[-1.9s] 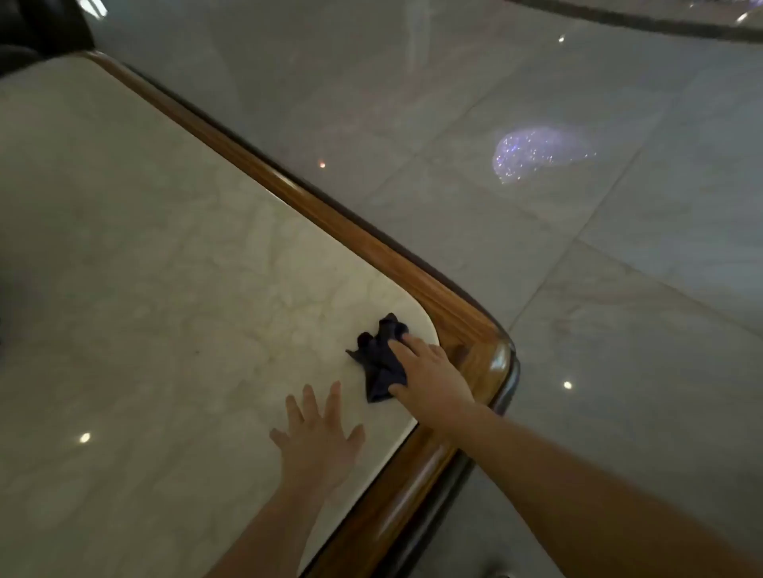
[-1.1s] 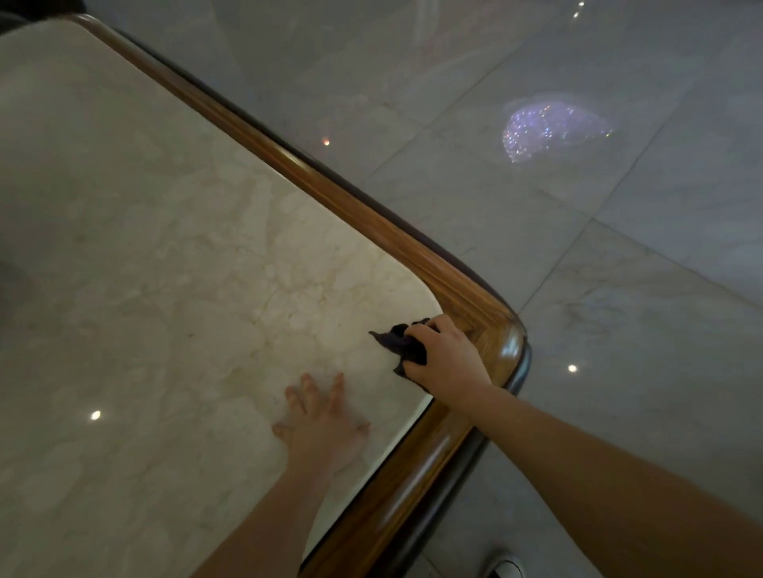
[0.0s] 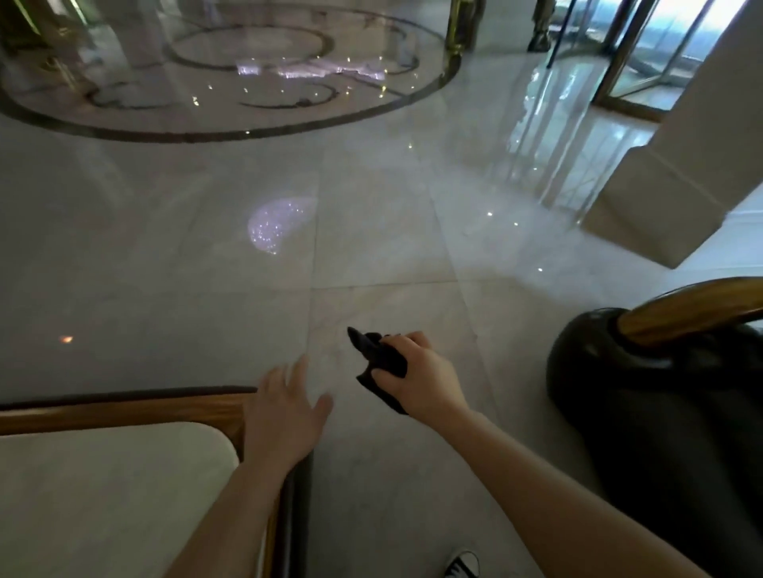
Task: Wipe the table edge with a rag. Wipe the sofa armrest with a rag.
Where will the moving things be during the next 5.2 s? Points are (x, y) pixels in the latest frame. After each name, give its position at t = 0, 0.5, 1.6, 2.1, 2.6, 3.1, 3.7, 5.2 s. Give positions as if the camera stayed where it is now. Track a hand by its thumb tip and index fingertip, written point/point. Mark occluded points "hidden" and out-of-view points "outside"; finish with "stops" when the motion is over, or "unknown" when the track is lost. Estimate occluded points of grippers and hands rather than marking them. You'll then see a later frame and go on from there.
dark navy rag: (381, 364) (563, 310) (745, 289) outside (725, 298) (679, 313) (739, 295) outside
left hand: (328, 387)/(301, 351) (495, 323)/(469, 288) (680, 274)/(674, 251) (704, 293)/(690, 280) (700, 286)/(691, 285) (697, 283)/(698, 281) (702, 314)/(710, 293) (737, 301)/(739, 291)
right hand: (374, 369)/(381, 342) (558, 311)/(563, 293) (734, 288)/(755, 283) (759, 316)/outside (710, 306)/(726, 296) (677, 326)/(680, 312) (732, 304)/(749, 295) outside

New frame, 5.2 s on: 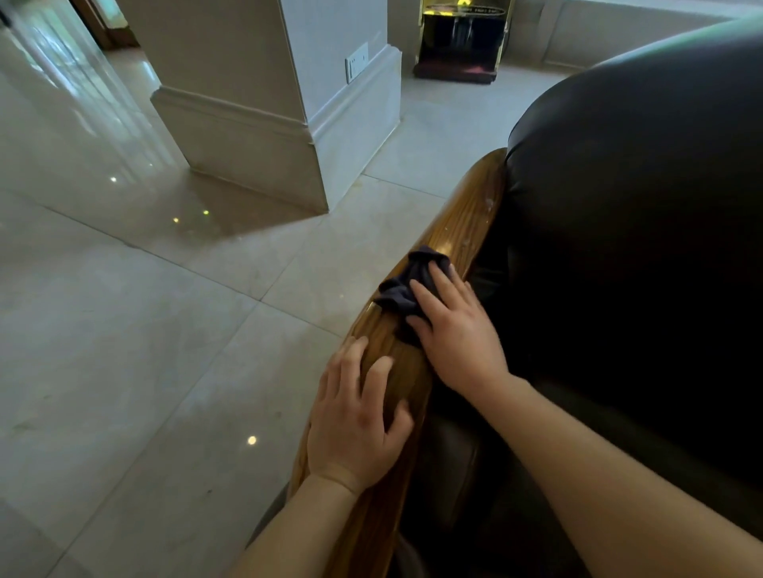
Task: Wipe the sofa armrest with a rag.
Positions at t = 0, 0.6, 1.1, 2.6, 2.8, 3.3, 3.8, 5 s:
dark navy rag: (411, 290) (390, 326) (400, 330) (453, 228) (467, 203) (452, 225) (458, 179) (429, 213)
left hand: (397, 401)/(383, 365) (396, 397)/(375, 349) (397, 394)/(378, 353) (425, 295)/(420, 270) (430, 304)/(422, 275) (457, 266)/(437, 243) (460, 270)/(443, 241) (447, 245)/(434, 219)
right hand: (412, 314)/(416, 279) (390, 363)/(380, 319) (405, 371)/(404, 322) (465, 242)/(462, 216) (471, 213)/(483, 185) (455, 246)/(445, 229) (445, 189)/(471, 162) (426, 222)/(425, 217)

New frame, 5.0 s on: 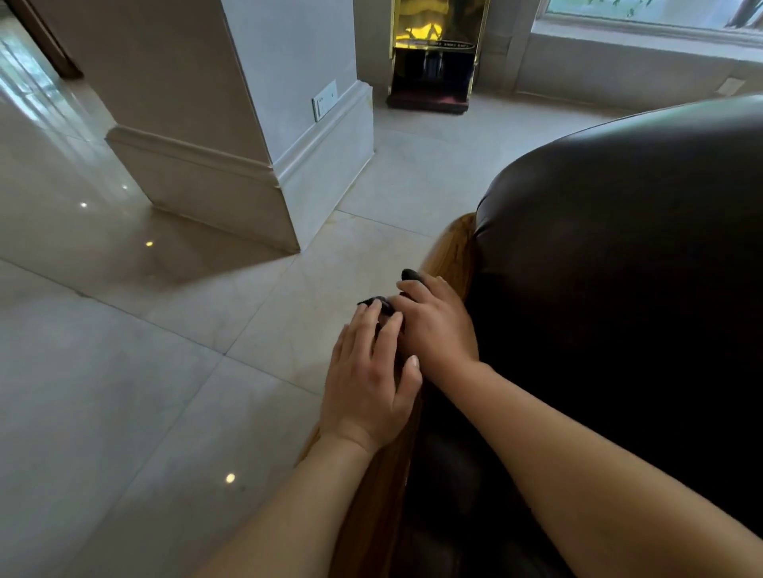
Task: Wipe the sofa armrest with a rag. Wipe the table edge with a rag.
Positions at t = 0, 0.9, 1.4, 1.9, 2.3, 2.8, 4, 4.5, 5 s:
dark navy rag: (391, 301) (373, 390) (341, 452) (322, 536) (306, 557) outside outside outside hidden
left hand: (409, 355)/(396, 316) outside/(316, 499) outside/(312, 510) outside outside outside outside unknown
right hand: (387, 315)/(388, 304) (358, 415)/(371, 367) (323, 484)/(329, 426) (311, 575)/(312, 506) outside/(298, 524) outside outside unknown

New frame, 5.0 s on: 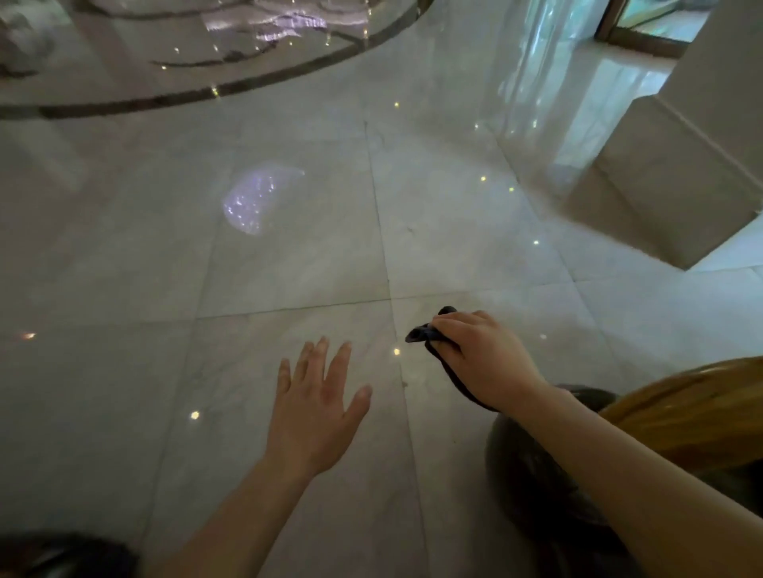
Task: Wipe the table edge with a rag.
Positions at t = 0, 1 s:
dark navy rag: (435, 336) outside
left hand: (365, 385)/(345, 340) outside
right hand: (434, 336)/(434, 335) outside

